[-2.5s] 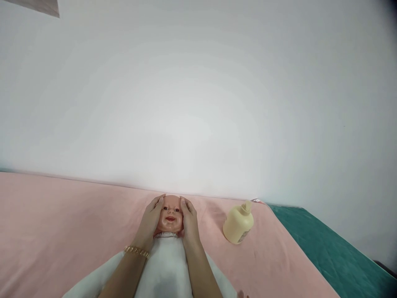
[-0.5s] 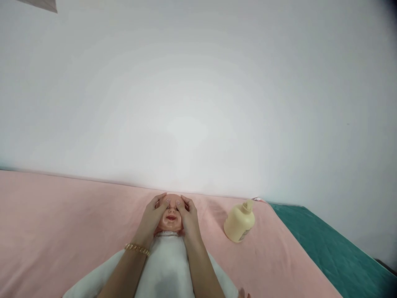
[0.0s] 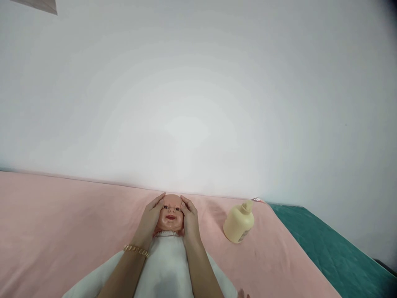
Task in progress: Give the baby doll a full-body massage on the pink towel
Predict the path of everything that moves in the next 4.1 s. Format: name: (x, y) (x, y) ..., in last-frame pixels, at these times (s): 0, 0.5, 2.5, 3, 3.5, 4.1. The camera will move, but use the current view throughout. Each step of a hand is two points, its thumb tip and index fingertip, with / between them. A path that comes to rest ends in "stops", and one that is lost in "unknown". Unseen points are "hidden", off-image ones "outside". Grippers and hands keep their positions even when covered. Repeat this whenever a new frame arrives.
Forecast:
baby doll in white outfit: (167, 259) (166, 259) (169, 238) (168, 253) (168, 249) (166, 257)
right hand: (181, 203)/(180, 197) (181, 200)/(179, 197) (192, 208)/(188, 203) (174, 228)/(183, 206) (178, 222)/(184, 205) (177, 219)/(184, 204)

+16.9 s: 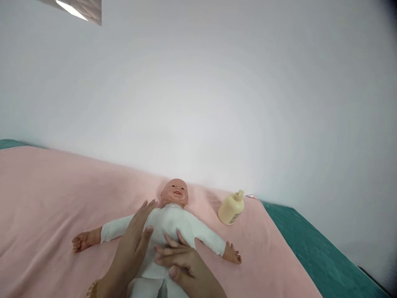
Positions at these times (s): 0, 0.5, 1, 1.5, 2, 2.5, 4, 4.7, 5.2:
left hand: (153, 227)/(155, 205) (169, 236)/(177, 230) (175, 247)/(184, 228) (159, 226)/(165, 212) (155, 223)/(157, 210) (176, 255)/(186, 237) (161, 229)/(165, 213) (177, 256)/(183, 229) (159, 228)/(165, 212)
right hand: (169, 264)/(154, 252) (182, 233)/(181, 216) (187, 230)/(188, 217) (185, 234)/(183, 217) (168, 249)/(168, 223) (188, 230)/(188, 217) (182, 231)/(181, 215) (191, 229)/(191, 217) (187, 231)/(188, 214)

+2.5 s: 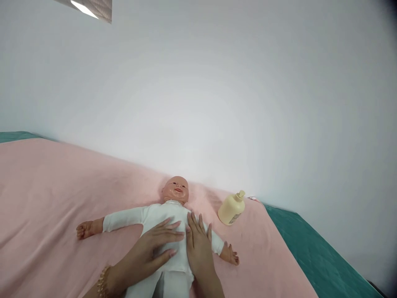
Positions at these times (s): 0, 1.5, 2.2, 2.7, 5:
left hand: (174, 249)/(184, 233) (160, 224)/(165, 208) (174, 251)/(182, 225) (159, 222)/(165, 208) unknown
right hand: (187, 226)/(188, 214) (181, 227)/(181, 212) (190, 226)/(191, 214) (186, 227)/(187, 211) (232, 225)/(234, 215)

